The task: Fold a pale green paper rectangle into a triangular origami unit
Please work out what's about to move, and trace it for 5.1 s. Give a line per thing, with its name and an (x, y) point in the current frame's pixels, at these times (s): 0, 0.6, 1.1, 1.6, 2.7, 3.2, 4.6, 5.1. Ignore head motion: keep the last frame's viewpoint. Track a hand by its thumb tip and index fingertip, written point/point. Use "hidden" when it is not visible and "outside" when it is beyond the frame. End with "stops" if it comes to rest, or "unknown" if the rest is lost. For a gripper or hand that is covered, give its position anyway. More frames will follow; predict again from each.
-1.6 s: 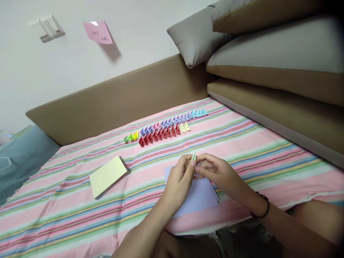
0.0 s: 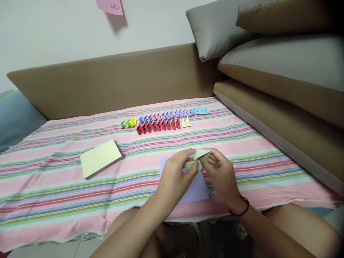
pale green folded paper: (199, 156) (198, 155) (197, 156) (194, 159) (197, 171) (201, 169) (198, 179) (199, 171)
left hand: (197, 163)/(197, 150) (193, 159)/(194, 152) (190, 163)/(189, 146) (188, 159)/(194, 153) (203, 176)/(194, 172) (202, 181)/(199, 172) (206, 170)/(202, 186) (202, 175)/(194, 173)
right hand: (199, 158)/(200, 156) (199, 158)/(200, 151) (195, 163)/(197, 152) (202, 161)/(197, 153) (200, 163)/(197, 163) (203, 158)/(202, 160) (198, 168)/(197, 172) (200, 163)/(199, 164)

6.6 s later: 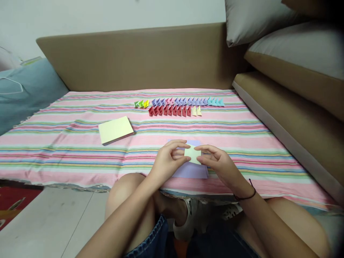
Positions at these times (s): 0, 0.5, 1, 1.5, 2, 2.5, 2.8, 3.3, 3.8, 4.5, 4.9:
pale green folded paper: (192, 154) (199, 166) (200, 166) (197, 149) (197, 155) (195, 159) (196, 159) (195, 159) (193, 159) (194, 161) (193, 162)
left hand: (192, 158)/(191, 148) (195, 172)/(195, 169) (196, 170)/(198, 167) (191, 155)/(193, 154) (198, 166)/(197, 148) (201, 167)/(201, 150) (199, 164)/(200, 154) (200, 165)/(196, 149) (198, 161)/(194, 147) (196, 157)/(194, 154) (195, 155)/(193, 157)
right hand: (198, 157)/(196, 150) (199, 158)/(198, 146) (197, 160)/(196, 145) (205, 155)/(206, 136) (202, 166)/(202, 149) (201, 160)/(199, 157) (202, 160)/(201, 156) (203, 159)/(201, 159) (202, 160)/(200, 160) (199, 159)/(198, 157) (198, 158)/(197, 158)

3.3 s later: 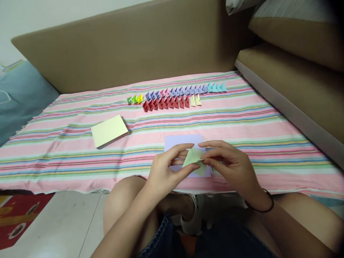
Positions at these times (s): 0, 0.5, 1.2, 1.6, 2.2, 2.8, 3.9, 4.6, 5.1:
pale green folded paper: (194, 160) (193, 160) (193, 162) (193, 164) (193, 164) (193, 162) (195, 165) (195, 169) (194, 169)
left hand: (200, 167)/(195, 148) (197, 163)/(193, 146) (195, 158)/(194, 154) (194, 156)/(193, 157) (194, 155)/(193, 156) (191, 153)/(193, 155) (193, 157)/(191, 154) stops
right hand: (203, 159)/(202, 160) (203, 160)/(200, 160) (199, 159)/(198, 157) (198, 158)/(197, 158) (197, 160)/(199, 149) (193, 162)/(199, 155) (197, 162)/(196, 155) (194, 166)/(193, 154) (199, 159)/(192, 149)

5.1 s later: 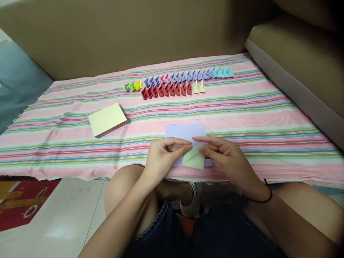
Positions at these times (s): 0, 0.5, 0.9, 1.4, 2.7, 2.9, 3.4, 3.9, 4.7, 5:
pale green folded paper: (195, 158) (196, 152) (198, 150) (197, 145) (197, 151) (198, 152) (197, 152) (196, 152) (196, 157) (196, 151)
left hand: (195, 147)/(193, 145) (192, 143)/(189, 140) (192, 141)/(188, 137) (188, 139)/(185, 135) (193, 145)/(188, 139) (194, 146)/(189, 140) (193, 145)/(188, 139) (192, 144)/(186, 138) (199, 148)/(195, 137) (201, 153)/(194, 148)
right hand: (199, 148)/(193, 137) (192, 150)/(188, 145) (189, 154)/(188, 152) (186, 159)/(186, 154) (196, 148)/(196, 149) (197, 150)/(200, 142) (201, 144)/(201, 143) (201, 145)/(199, 141) (195, 151)/(196, 151) (197, 146)/(199, 144)

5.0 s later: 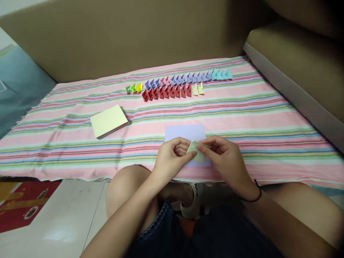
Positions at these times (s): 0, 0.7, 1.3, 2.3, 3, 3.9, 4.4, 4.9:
pale green folded paper: (196, 151) (196, 151) (193, 148) (204, 155) (192, 141) (195, 148) (191, 154) (194, 156)
left hand: (200, 154)/(194, 148) (203, 157)/(197, 148) (194, 145)/(192, 143) (202, 168)/(210, 159) (194, 147)/(197, 144) (196, 147)/(195, 140) (193, 146)/(190, 142) (194, 149)/(196, 143)
right hand: (197, 147)/(198, 145) (197, 146)/(197, 145) (199, 150)/(196, 144) (208, 148)/(205, 154) (199, 152)/(196, 141) (202, 151)/(201, 152) (195, 158)/(196, 156) (197, 152)/(201, 151)

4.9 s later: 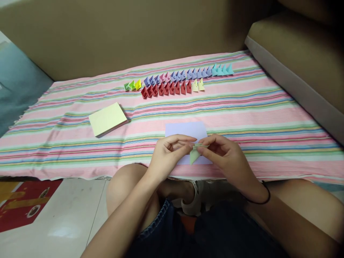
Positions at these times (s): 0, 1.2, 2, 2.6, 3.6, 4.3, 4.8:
pale green folded paper: (195, 153) (197, 153) (201, 156) (200, 155) (199, 152) (196, 151) (195, 152)
left hand: (195, 146)/(196, 140) (196, 147)/(199, 143) (200, 154)/(200, 147) (202, 154)/(196, 143) (197, 151)/(192, 144) (195, 149)/(193, 145) (194, 149)/(192, 143)
right hand: (198, 149)/(202, 148) (202, 149)/(204, 148) (200, 150)/(204, 149) (198, 150)/(205, 146) (198, 150)/(200, 151) (205, 149)/(204, 149) (211, 144)/(208, 149)

